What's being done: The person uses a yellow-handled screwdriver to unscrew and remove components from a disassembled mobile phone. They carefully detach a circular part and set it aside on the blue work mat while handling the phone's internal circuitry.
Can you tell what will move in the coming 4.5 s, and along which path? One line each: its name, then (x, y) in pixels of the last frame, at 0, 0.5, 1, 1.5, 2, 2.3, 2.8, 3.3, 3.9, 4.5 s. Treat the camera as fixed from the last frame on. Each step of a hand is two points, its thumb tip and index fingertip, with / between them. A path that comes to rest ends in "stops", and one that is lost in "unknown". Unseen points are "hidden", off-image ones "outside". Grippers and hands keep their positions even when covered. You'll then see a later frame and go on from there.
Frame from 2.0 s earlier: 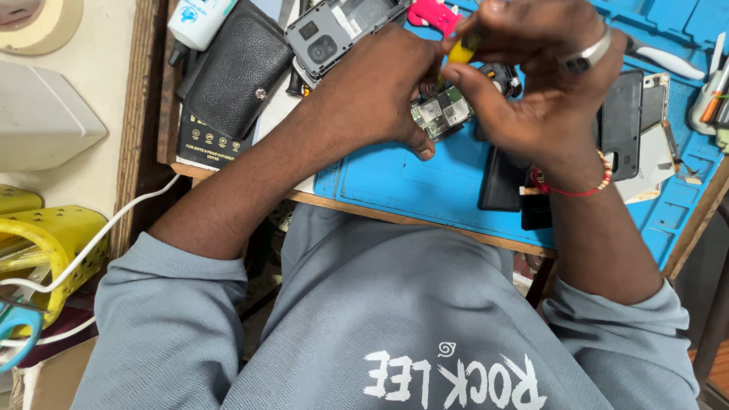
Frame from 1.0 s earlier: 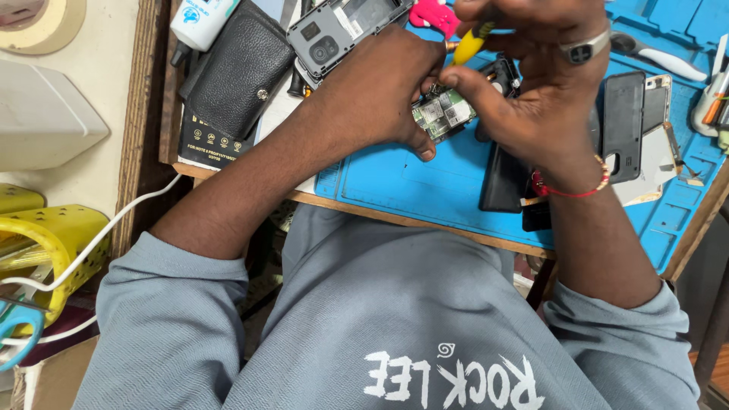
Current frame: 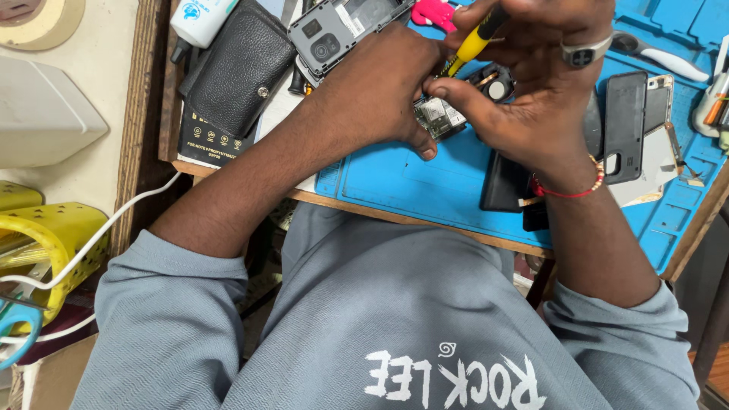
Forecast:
yellow and black screwdriver: (473, 44) (478, 47) (487, 44) (490, 43) (491, 42) (493, 40) (529, 73) (507, 138) (496, 120) (498, 116)
opened phone with green circuit board: (453, 110) (458, 105) (459, 103) (460, 104) (461, 103) (461, 102) (466, 100) stops
right hand: (447, 81)/(514, 14) (456, 76)/(526, 8) (482, 63)/(541, 14) (483, 55)/(550, 16) (486, 54)/(551, 13) (490, 58)/(559, 15) (525, 87)/(605, 54) (481, 139)/(494, 128) (500, 120)/(487, 109) (502, 106)/(487, 101)

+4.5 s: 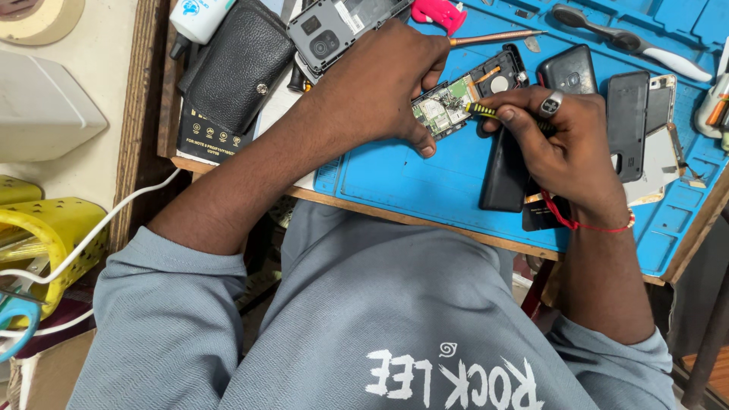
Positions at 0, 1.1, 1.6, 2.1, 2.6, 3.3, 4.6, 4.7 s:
yellow and black screwdriver: (499, 115) (507, 114) (525, 114) (610, 93) (629, 96) (624, 100) stops
opened phone with green circuit board: (465, 95) (465, 95) (474, 97) (469, 97) (480, 92) (452, 107) (409, 132) (409, 132)
left hand: (427, 158)/(416, 89) (428, 157)/(414, 90) (458, 122)/(442, 80) (451, 68)/(446, 57) (459, 98)/(465, 89) (417, 124)/(428, 117) (479, 50)/(479, 48) (472, 59)/(479, 50)
right hand: (503, 105)/(488, 100) (515, 101)/(500, 105) (537, 100)/(521, 105) (633, 84)/(612, 90) (663, 88)/(636, 97) (656, 92)/(631, 100) stops

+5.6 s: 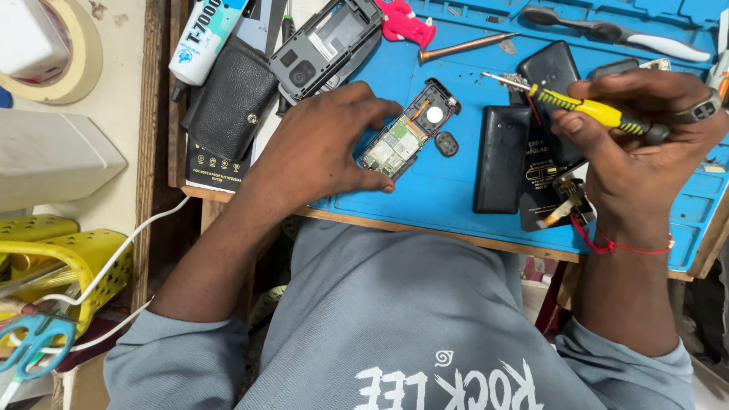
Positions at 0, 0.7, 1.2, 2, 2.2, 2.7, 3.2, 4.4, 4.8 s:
yellow and black screwdriver: (595, 112) (493, 118) (490, 119) (456, 192) (465, 185) (516, 168) (518, 151) (512, 159) (531, 151)
opened phone with green circuit board: (408, 132) (424, 124) (424, 124) (426, 125) (426, 125) (432, 129) (437, 133) stops
left hand: (389, 193)/(395, 111) (405, 187)/(408, 112) (405, 187)/(411, 112) (407, 187)/(410, 112) (405, 187)/(411, 113) (406, 188)/(421, 120) (403, 188)/(420, 130) (406, 187)/(410, 153) (405, 188)/(410, 152)
right hand: (566, 118)/(608, 97) (480, 129)/(484, 108) (477, 129)/(480, 109) (473, 207)/(464, 206) (488, 197)/(480, 199) (485, 166)/(501, 162) (490, 152)/(503, 148) (484, 155)/(500, 154) (502, 146)/(520, 148)

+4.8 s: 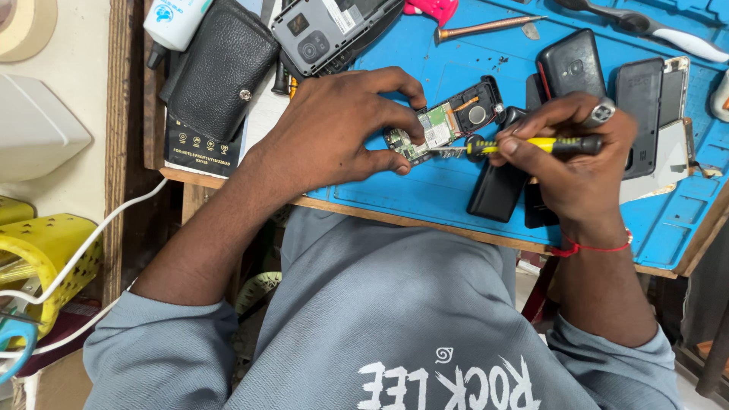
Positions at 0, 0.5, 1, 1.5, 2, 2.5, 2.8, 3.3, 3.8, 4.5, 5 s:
yellow and black screwdriver: (538, 145) (542, 133) (644, 120) (643, 125) (679, 83) (607, 84) (590, 99) (581, 104) stops
left hand: (406, 177)/(413, 139) (459, 151)/(458, 127) (488, 81)/(495, 59) (478, 52)/(478, 43) (442, 72)/(465, 51) (412, 178)/(439, 95) (414, 172)/(442, 96) (414, 166)/(443, 95) (411, 159)/(439, 91) (403, 151)/(429, 82) (403, 150)/(430, 79)
right hand: (508, 138)/(527, 141) (553, 120)/(558, 124) (651, 116)/(660, 129) (613, 129)/(663, 103) (656, 110)/(655, 100) (591, 112)/(668, 56) (574, 123)/(655, 71) (566, 124)/(640, 77) (564, 123)/(645, 72) (562, 125)/(641, 74) (567, 126)/(644, 78)

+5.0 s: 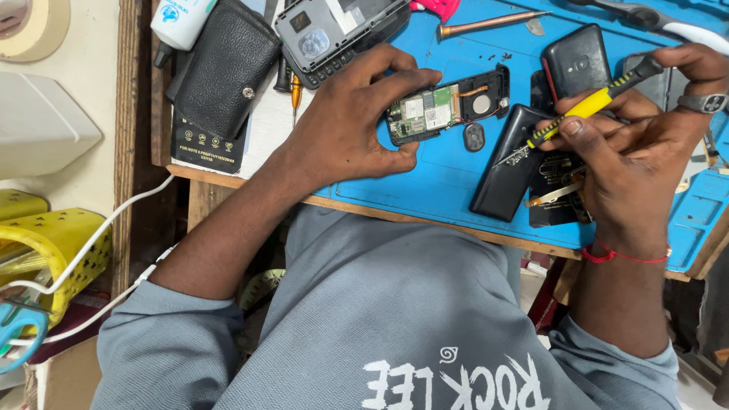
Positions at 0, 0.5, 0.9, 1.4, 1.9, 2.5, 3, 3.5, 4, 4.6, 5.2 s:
yellow and black screwdriver: (589, 105) (591, 107) (594, 109) (592, 111) (593, 113) (591, 113) (585, 110) (577, 112) (592, 119) (671, 110) (645, 113)
opened phone with green circuit board: (448, 106) (455, 80) (464, 90) (466, 90) (477, 108) (481, 114) (473, 107) (473, 107) (459, 123) (456, 110) (451, 109)
left hand: (408, 149)/(434, 77) (432, 150)/(429, 70) (431, 144)/(431, 74) (426, 129)/(420, 78) (425, 137)/(414, 100) (425, 139)/(415, 106) (418, 131)/(427, 83) (410, 126)/(430, 58) (391, 116)/(438, 70) (387, 115)/(427, 68) (422, 138)/(430, 79)
right hand: (576, 125)/(657, 75) (578, 129)/(658, 77) (581, 131)/(657, 76) (579, 131)/(661, 72) (580, 134)/(640, 80) (578, 133)/(634, 78) (574, 133)/(649, 75) (567, 134)/(637, 78) (578, 136)/(644, 89) (664, 122)/(655, 124) (612, 125)/(628, 120)

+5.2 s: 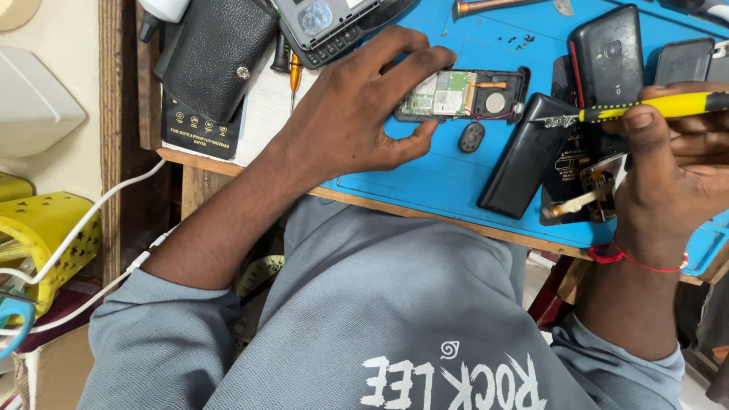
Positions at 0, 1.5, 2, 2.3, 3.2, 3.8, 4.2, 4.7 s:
yellow and black screwdriver: (672, 105) (626, 68) (626, 63) (622, 73) (611, 85) (598, 89) stops
opened phone with green circuit board: (462, 95) (480, 106) (480, 106) (480, 106) (487, 103) stops
left hand: (430, 125)/(442, 62) (478, 97)/(494, 81) (480, 95)/(493, 79) (476, 94)/(491, 76) (466, 102)/(460, 90) (476, 83)/(471, 67) (482, 92)/(469, 72) (485, 84)/(476, 70)
right hand: (634, 118)/(652, 112) (608, 89)/(624, 86) (606, 93)/(628, 89) (615, 90)/(673, 72) (627, 90)/(641, 92) (611, 92)/(658, 84) (610, 88)/(626, 91) (615, 84)/(637, 96)

